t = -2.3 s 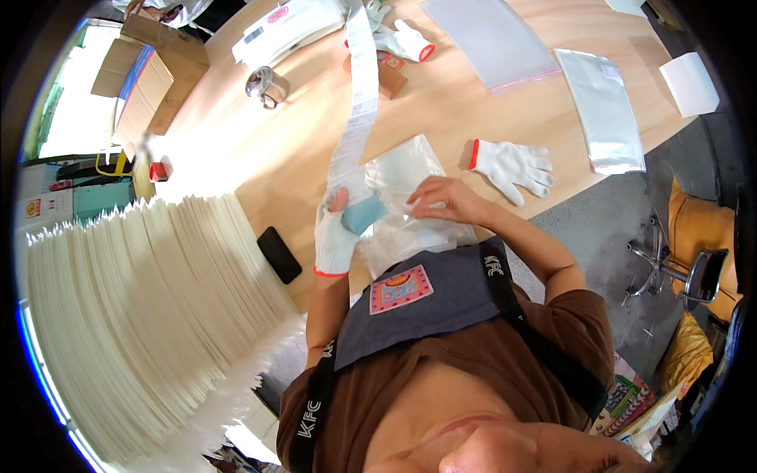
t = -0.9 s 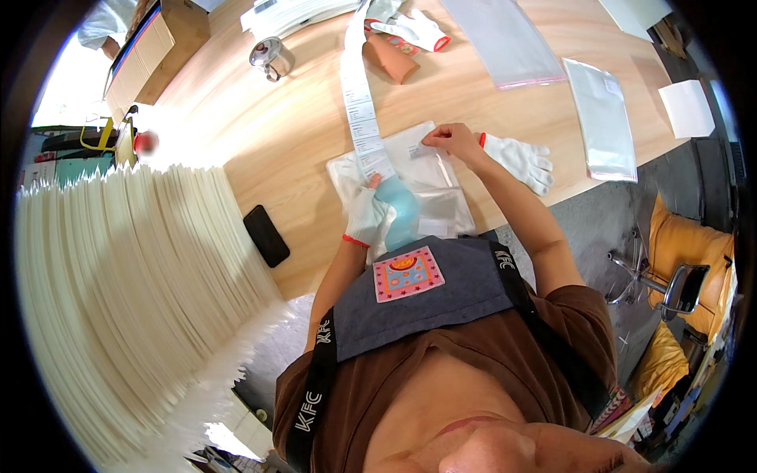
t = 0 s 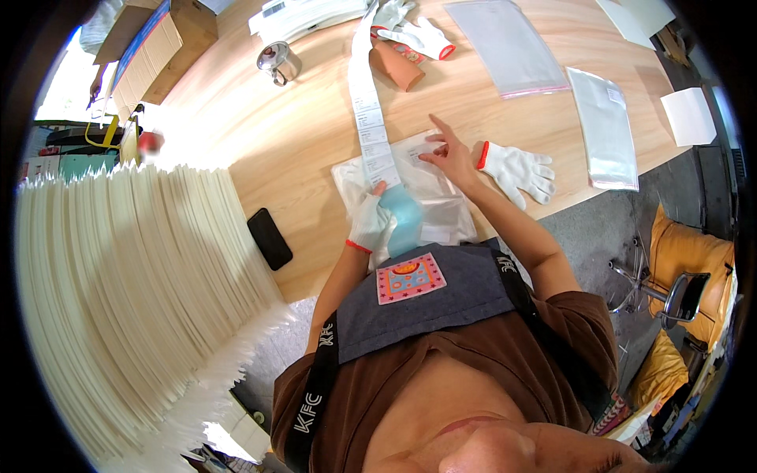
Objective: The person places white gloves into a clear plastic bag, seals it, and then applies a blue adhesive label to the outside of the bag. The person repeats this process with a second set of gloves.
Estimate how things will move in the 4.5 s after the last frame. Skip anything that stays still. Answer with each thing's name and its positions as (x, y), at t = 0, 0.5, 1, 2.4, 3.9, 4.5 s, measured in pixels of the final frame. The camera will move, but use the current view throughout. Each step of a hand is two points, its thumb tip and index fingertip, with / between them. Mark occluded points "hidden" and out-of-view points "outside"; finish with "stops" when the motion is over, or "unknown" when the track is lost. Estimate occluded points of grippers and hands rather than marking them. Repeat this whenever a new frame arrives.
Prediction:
long label strip with blue backing: (375, 147) (376, 143) (392, 145) (380, 145) stops
small white printed label: hidden hidden (399, 179) (421, 154) hidden hidden
left hand: (383, 183)/(389, 175) (370, 180)/(379, 171) (398, 188)/(401, 176) (387, 184)/(392, 177) (395, 185)/(395, 172) (387, 179)/(392, 171)
right hand: (424, 152)/(429, 130) (428, 164)/(427, 162) (420, 189)/(418, 179) (427, 145)/(430, 142) (410, 180)/(408, 167) (409, 191)/(409, 181)

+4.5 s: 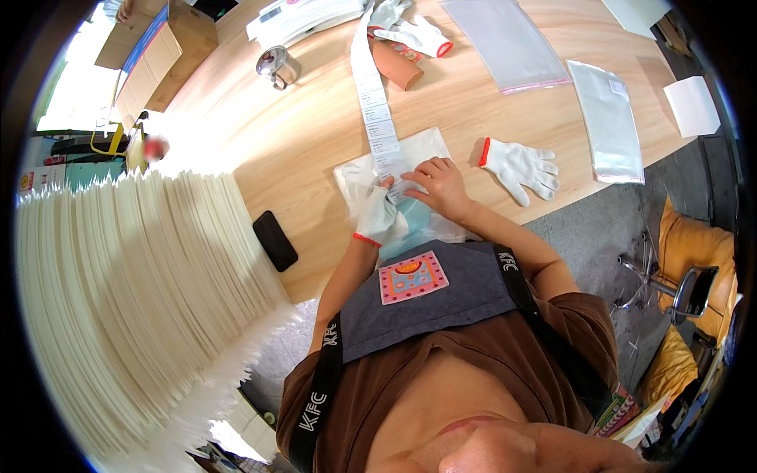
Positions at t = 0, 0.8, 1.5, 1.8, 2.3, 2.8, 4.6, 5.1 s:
long label strip with blue backing: (383, 142) (378, 140) (379, 141) (379, 140) (353, 137) (394, 140) (367, 140) (377, 140)
clear plastic bag: (414, 181) (414, 181) (414, 181) (425, 190) (426, 199) hidden hidden hidden
clear plastic bag: hidden hidden hidden hidden hidden (421, 185) (421, 185) (428, 215)
small white printed label: (400, 187) (423, 153) (423, 151) (422, 150) hidden hidden hidden hidden
small white printed label: hidden hidden hidden hidden hidden (399, 176) (419, 149) hidden
left hand: (390, 179)/(394, 170) (388, 178)/(393, 171) (388, 180)/(393, 172) (387, 180)/(392, 171) (348, 170)/(356, 157) (399, 182)/(403, 174) (391, 180)/(395, 173) (387, 181)/(389, 170)
right hand: (412, 190)/(411, 181) (430, 143)/(433, 144) (428, 153)/(430, 127) (429, 141)/(431, 137) (437, 170)/(435, 168) (420, 180)/(418, 169) (429, 142)/(430, 132) (438, 236)/(438, 233)

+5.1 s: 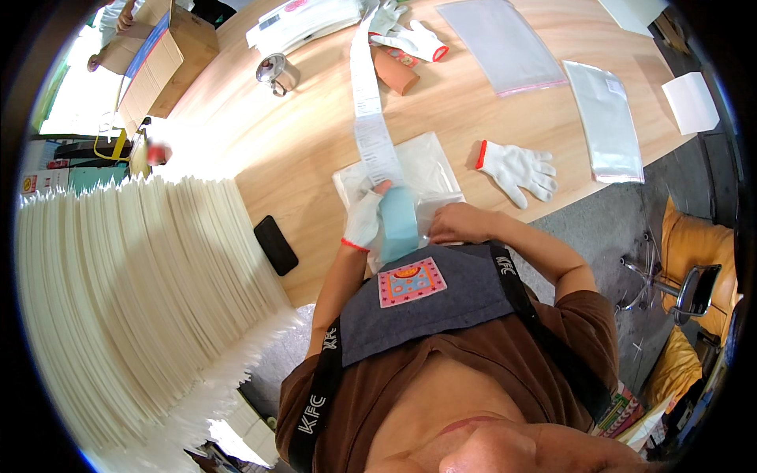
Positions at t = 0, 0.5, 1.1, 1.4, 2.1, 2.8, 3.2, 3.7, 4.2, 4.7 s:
clear plastic bag: (416, 171) (416, 171) (416, 171) (416, 171) (416, 171) (435, 219) hidden hidden hidden hidden
small white printed label: hidden (394, 186) (420, 159) (419, 155) (420, 155) hidden hidden hidden hidden hidden
small white printed label: hidden hidden hidden hidden hidden hidden (396, 186) (416, 156) stops
right hand: (436, 239)/(437, 236) (406, 193)/(405, 185) (429, 154)/(430, 153) (424, 145)/(428, 143) (425, 144)/(428, 121) (424, 194)/(428, 192) (409, 191)/(409, 184) (427, 148)/(427, 148) (425, 149)/(428, 146) (426, 151)/(429, 131)

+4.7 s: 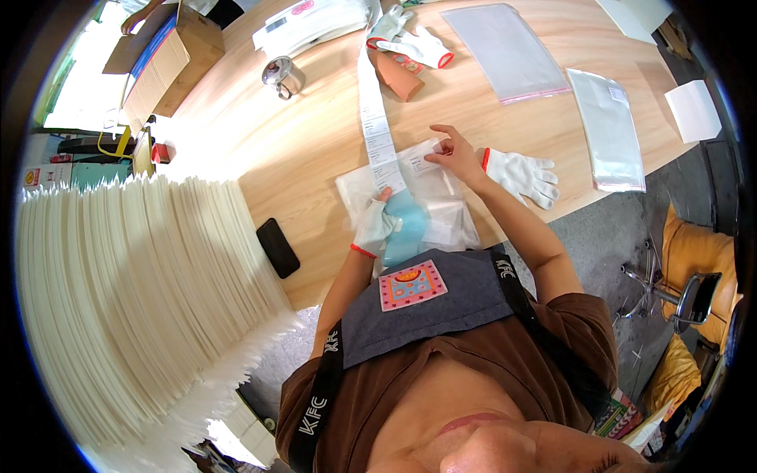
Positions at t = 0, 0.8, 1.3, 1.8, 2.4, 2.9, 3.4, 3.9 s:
clear plastic bag: (423, 194) (432, 226) hidden hidden hidden hidden hidden hidden
clear plastic bag: hidden (421, 186) (421, 186) (421, 186) (421, 186) (425, 192) (434, 226) hidden
small white printed label: hidden hidden (400, 195) (420, 163) (422, 160) (422, 160) hidden hidden
right hand: (428, 158)/(431, 138) (434, 233)/(430, 229) (413, 198)/(409, 189) (429, 155)/(430, 156) (430, 152)/(433, 144) (430, 151)/(430, 146) (427, 221)/(432, 223) (415, 199)/(414, 192)

